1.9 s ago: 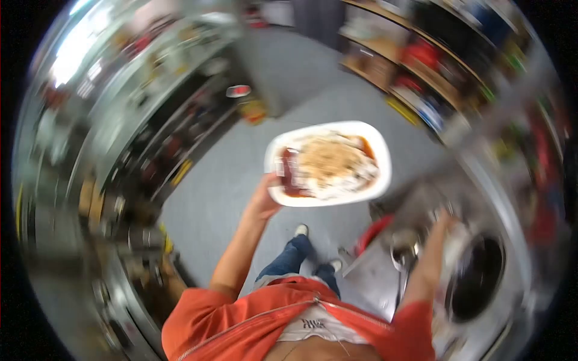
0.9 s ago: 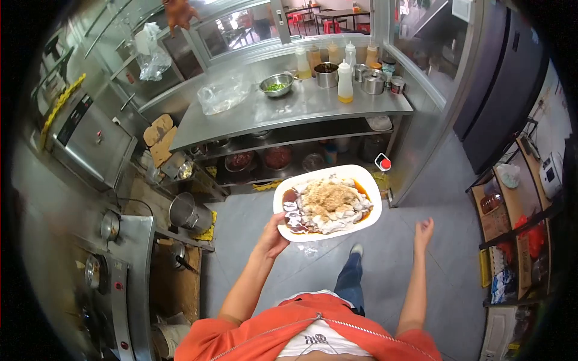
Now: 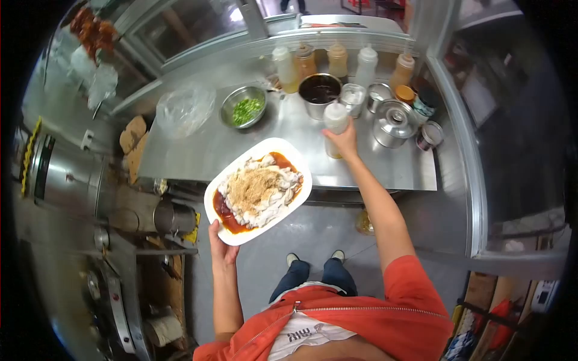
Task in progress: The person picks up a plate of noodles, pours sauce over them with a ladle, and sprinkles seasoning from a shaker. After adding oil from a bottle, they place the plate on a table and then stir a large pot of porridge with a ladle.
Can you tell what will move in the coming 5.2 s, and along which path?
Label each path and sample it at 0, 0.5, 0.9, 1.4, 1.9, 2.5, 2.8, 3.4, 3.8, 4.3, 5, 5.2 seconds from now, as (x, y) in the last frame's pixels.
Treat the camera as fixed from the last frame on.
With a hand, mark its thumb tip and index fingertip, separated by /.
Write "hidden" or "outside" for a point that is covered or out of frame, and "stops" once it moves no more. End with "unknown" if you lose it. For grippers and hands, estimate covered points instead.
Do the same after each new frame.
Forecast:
white plate of rice noodles: (258, 191) (243, 199) (246, 199) (246, 199) (258, 206) (280, 225) (249, 204) (174, 51) (117, 78) (115, 83) (116, 81) (109, 89)
large squeeze bottle of yellow oil: (336, 129) (296, 133) (266, 142) (269, 143) (334, 253) outside hidden hidden hidden hidden hidden hidden
left hand: (215, 220)/(228, 204) (208, 220)/(220, 209) (215, 215)/(226, 206) (213, 213)/(224, 204) (211, 209)/(226, 194) (229, 192)/(251, 199) (209, 165)/(222, 170) (172, 55)/(177, 54) (113, 72)/(120, 72) (117, 80)/(125, 80) (121, 70)/(130, 71) (114, 79)/(121, 79)
right hand: (324, 132)/(343, 113) (294, 142)/(269, 128) (260, 154)/(243, 147) (260, 153)/(247, 148) (318, 257)/(336, 239) unknown

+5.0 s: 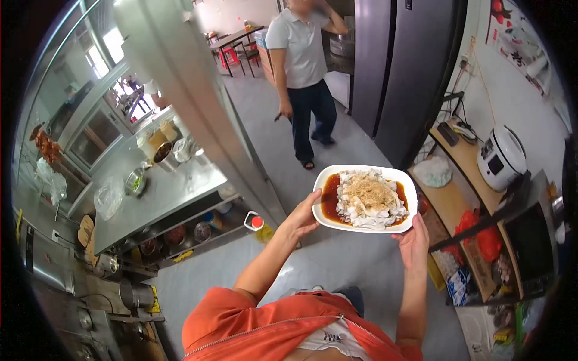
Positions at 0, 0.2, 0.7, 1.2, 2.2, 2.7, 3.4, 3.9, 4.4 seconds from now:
white plate of rice noodles: (365, 199) (359, 211) (352, 184) (341, 197) (331, 195) (329, 182) (340, 188) (344, 183) (334, 190)
left hand: (320, 188)/(332, 192) (307, 204)/(322, 204) (293, 187)/(308, 184) (271, 191)/(295, 189) (257, 203)/(273, 199) (276, 180)/(284, 181) (289, 186)/(293, 183) (288, 173)/(299, 172) (287, 176)/(298, 178)
right hand: (416, 217)/(408, 207) (416, 227)/(407, 217) (416, 195)/(402, 184) (413, 214)/(401, 203) (402, 193)/(384, 184) (378, 187)/(365, 181) (386, 196)/(374, 186) (392, 202)/(382, 193) (384, 206)/(376, 195)

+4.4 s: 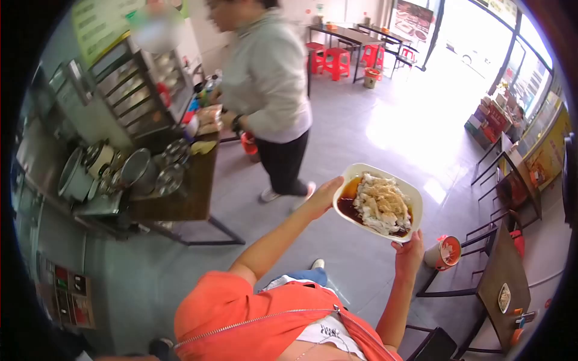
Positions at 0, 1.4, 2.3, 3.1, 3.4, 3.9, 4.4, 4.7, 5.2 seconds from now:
white plate of rice noodles: (377, 203) (499, 323) (535, 268) (534, 270) (530, 261) stops
left hand: (341, 176)/(351, 182) (515, 295)/(510, 302) (539, 248)/(538, 252) (536, 258)/(535, 259) (533, 249)/(531, 253) (533, 248)/(531, 253) (530, 256)/(530, 258) (532, 264)/(531, 266) (525, 291)/(526, 290)

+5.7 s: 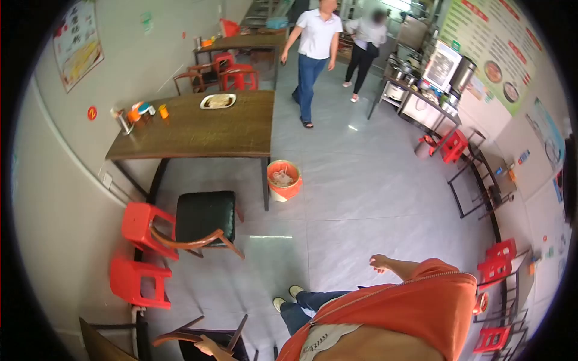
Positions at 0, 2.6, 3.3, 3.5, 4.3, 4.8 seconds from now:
left hand: (201, 339)/(197, 345) (351, 56)/(350, 58) (378, 48)/(378, 50) (391, 44)/(392, 46) (403, 48)/(402, 50) (401, 50)/(402, 51)
right hand: (371, 267)/(371, 267) (367, 91)/(367, 93) (385, 48)/(386, 50) (398, 48)/(399, 50) (412, 53)/(413, 57) (413, 57)/(414, 60)

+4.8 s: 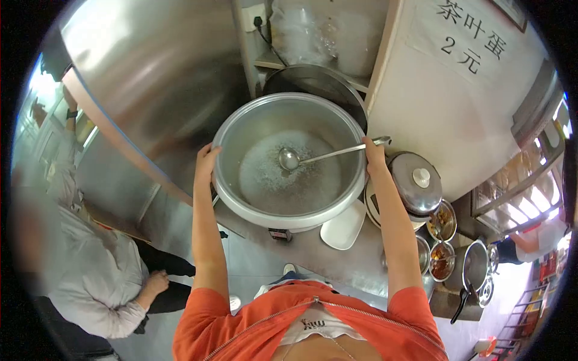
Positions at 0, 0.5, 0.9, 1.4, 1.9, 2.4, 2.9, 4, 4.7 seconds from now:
large metal inner pot of the rice cooker: (290, 156) (284, 153) (282, 156) (277, 155) (279, 149) (279, 153) (279, 148) (260, 152) (272, 151)
long metal ladle: (331, 153) (332, 144) (332, 144) (334, 130) (338, 157) (338, 164) (322, 199) (268, 124) (300, 148)
left hand: (219, 148)/(219, 144) (204, 143)/(202, 137) (197, 144)/(194, 137) (185, 154)/(177, 143) (193, 154)/(185, 144) (197, 154)/(188, 144) (200, 173)/(197, 170) stops
right hand: (363, 138)/(366, 139) (372, 129)/(369, 128) (374, 128)/(371, 128) (382, 112)/(377, 109) (372, 119)/(371, 111) (370, 123)/(370, 111) (345, 221)/(337, 217) (272, 144)/(271, 140) (319, 170)/(309, 157)

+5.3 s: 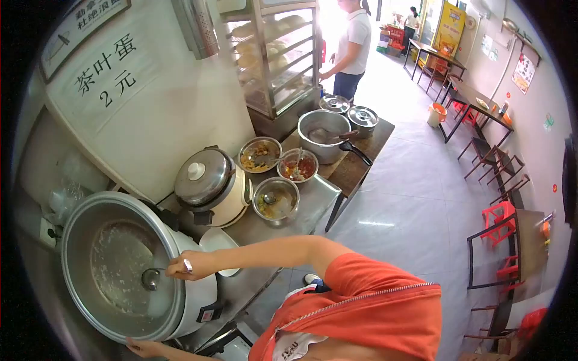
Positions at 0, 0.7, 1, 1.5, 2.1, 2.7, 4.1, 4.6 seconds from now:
large metal inner pot of the rice cooker: (122, 267) (133, 269) (134, 270) (134, 270) (134, 270) (136, 271) (134, 288) (138, 295)
long metal ladle: (163, 272) (175, 273) (175, 273) (173, 272) (174, 273) (177, 273) (175, 274) (180, 280)
left hand: (127, 339)/(125, 337) (139, 338)/(136, 337) (140, 338)/(138, 337) (139, 337)/(137, 334) (148, 328)/(149, 339) (151, 329)/(149, 340) (156, 331)/(154, 341) (217, 333)/(211, 343)
right hand: (177, 278)/(172, 276) (184, 273)/(183, 272) (180, 270)/(181, 267) (179, 272)/(179, 266) (181, 273)/(178, 265) (186, 275)/(178, 262) (193, 268)/(183, 256) (214, 274)/(204, 261)

